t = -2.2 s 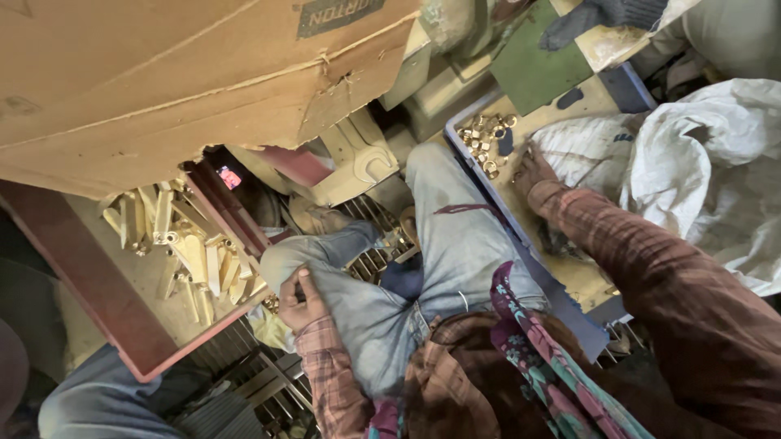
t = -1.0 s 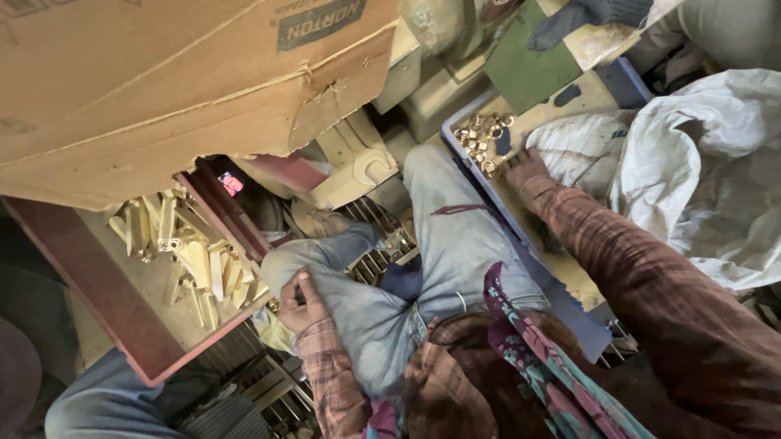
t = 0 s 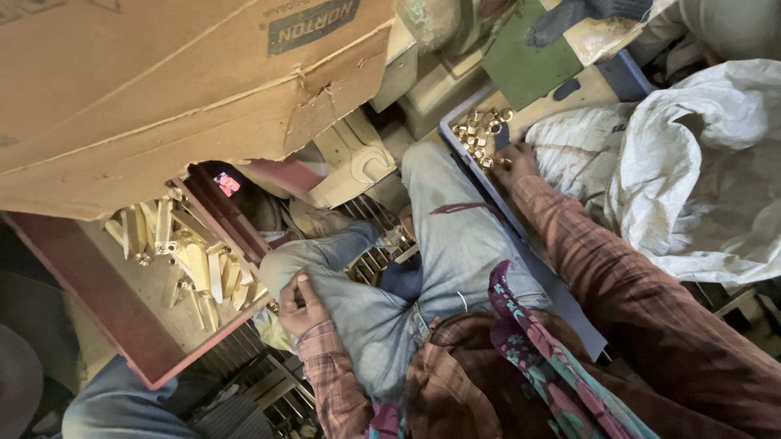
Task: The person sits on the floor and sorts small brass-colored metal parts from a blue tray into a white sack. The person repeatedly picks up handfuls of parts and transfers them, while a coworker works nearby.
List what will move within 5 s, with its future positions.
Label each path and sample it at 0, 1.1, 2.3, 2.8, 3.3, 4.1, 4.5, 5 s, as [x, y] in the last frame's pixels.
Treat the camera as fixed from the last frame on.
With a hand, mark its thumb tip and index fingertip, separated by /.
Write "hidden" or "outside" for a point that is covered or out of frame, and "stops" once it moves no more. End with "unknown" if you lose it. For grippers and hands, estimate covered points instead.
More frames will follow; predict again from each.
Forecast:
handful of brass nuts: [503, 162] [492, 165] [494, 148] [486, 151] [491, 154] [417, 277] [422, 271] [414, 272]
left hand: [303, 277]/[302, 272] [304, 276]/[303, 273] [307, 274]/[305, 270] [306, 277]/[304, 272] [306, 277]/[305, 272] [395, 244]/[411, 238] [397, 245]/[414, 246] [381, 246]/[397, 251]
right hand: [495, 170]/[499, 153] [491, 174]/[486, 160] [482, 149]/[483, 139] [478, 158]/[485, 145] [485, 158]/[490, 150] [416, 286]/[404, 267] [413, 290]/[397, 263] [407, 292]/[394, 269]

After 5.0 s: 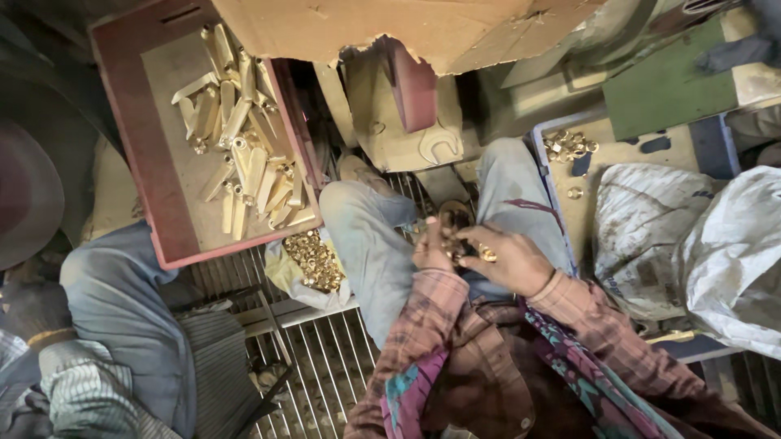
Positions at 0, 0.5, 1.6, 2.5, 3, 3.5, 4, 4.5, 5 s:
handful of brass nuts: [464, 251] [433, 250] [314, 295] hidden hidden hidden hidden hidden hidden
left hand: [431, 221]/[444, 231] [411, 233]/[431, 227] [303, 294]/[312, 282] [327, 231]/[330, 221] [375, 204]/[374, 200] [372, 204]/[371, 205] [373, 203]/[370, 205] [379, 204]/[376, 207] [381, 203]/[379, 204]
right hand: [465, 260]/[461, 234] [442, 268]/[429, 260] [477, 217]/[460, 225] [591, 182]/[599, 174] [574, 203]/[577, 185] [588, 159]/[584, 160] [588, 169]/[598, 167] [573, 166]/[580, 145] [555, 179]/[568, 155]

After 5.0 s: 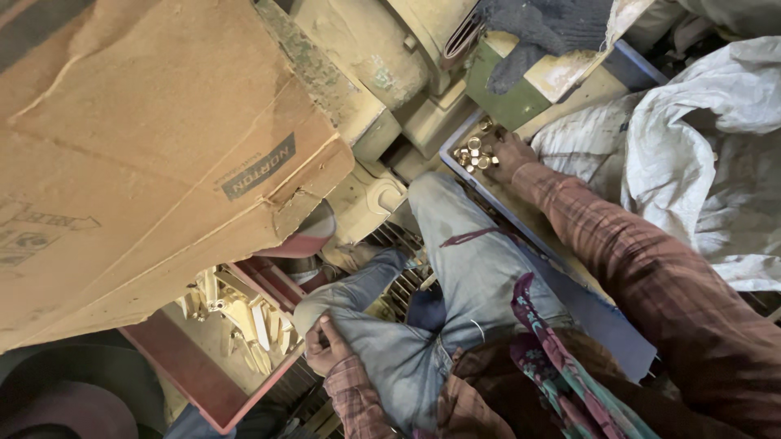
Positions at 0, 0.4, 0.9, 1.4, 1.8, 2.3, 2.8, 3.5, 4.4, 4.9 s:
handful of brass nuts: [492, 159] [489, 155] [498, 159] [493, 163] [495, 159] [457, 248] [364, 384] [349, 425] hidden hidden
left hand: [324, 316]/[326, 314] [323, 316]/[325, 316] [321, 316]/[323, 316] [322, 316]/[324, 314] [319, 317]/[322, 316] [367, 306]/[387, 280] [347, 359]/[365, 334] outside/[327, 422] [342, 393]/[347, 380] [295, 358]/[297, 345]
right hand: [486, 175]/[486, 145] [488, 172]/[485, 152] [494, 165]/[492, 154] [481, 171]/[487, 149] [489, 173]/[493, 156] [459, 261]/[451, 232] [372, 400]/[348, 396] [346, 436]/[332, 423] [420, 267]/[418, 252] [521, 172]/[515, 152]

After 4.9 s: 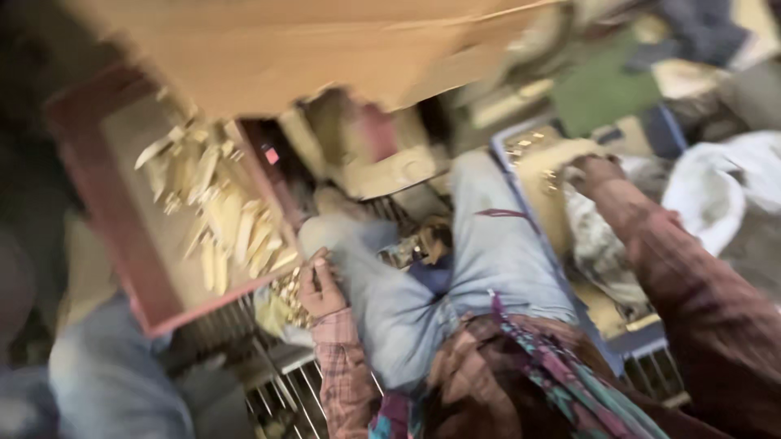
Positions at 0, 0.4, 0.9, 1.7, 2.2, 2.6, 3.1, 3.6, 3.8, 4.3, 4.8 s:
handful of brass nuts: [522, 148] [522, 148] [522, 148] [545, 136] [534, 157] [534, 162] [532, 158] [537, 161] [547, 170] [474, 228] [316, 344]
left hand: [323, 259]/[325, 250] [352, 238]/[346, 234] [357, 237]/[354, 234] [358, 242]/[353, 241] [356, 240]/[351, 241] [357, 237]/[352, 236] [357, 235]/[351, 235] [354, 237]/[349, 235] [356, 237]/[351, 234] [422, 225]/[451, 204] [289, 350]/[300, 319]
right hand: [566, 178]/[566, 160] [546, 183]/[545, 168] [534, 175]/[535, 162] [516, 148]/[531, 136] [524, 169]/[521, 153] [533, 183]/[514, 158] [530, 179]/[515, 165] [526, 176]/[530, 153] [533, 176]/[538, 161] [468, 253]/[462, 216] [331, 353]/[303, 328]

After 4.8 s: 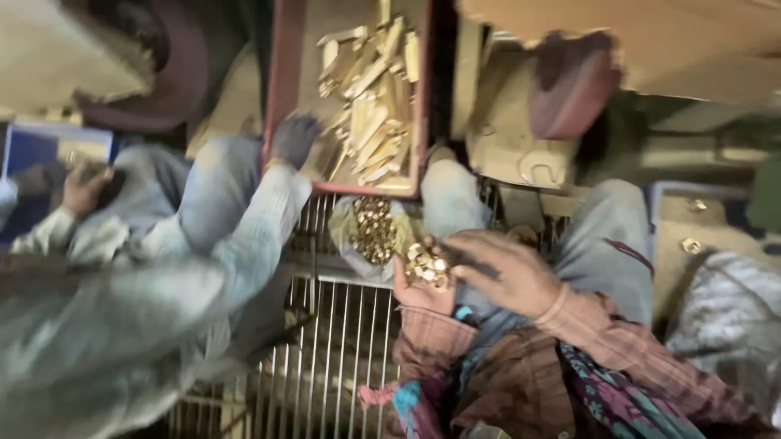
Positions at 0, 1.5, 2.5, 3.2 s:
single brass nut: [697, 205] [697, 205] [685, 214] [667, 237]
left hand: [397, 257]/[418, 238] [425, 210]/[429, 205] [486, 209]/[480, 206] [492, 206]/[486, 203]
right hand: [459, 275]/[448, 241] [687, 255]/[695, 250] [700, 217]/[712, 212] [675, 233]/[688, 226]

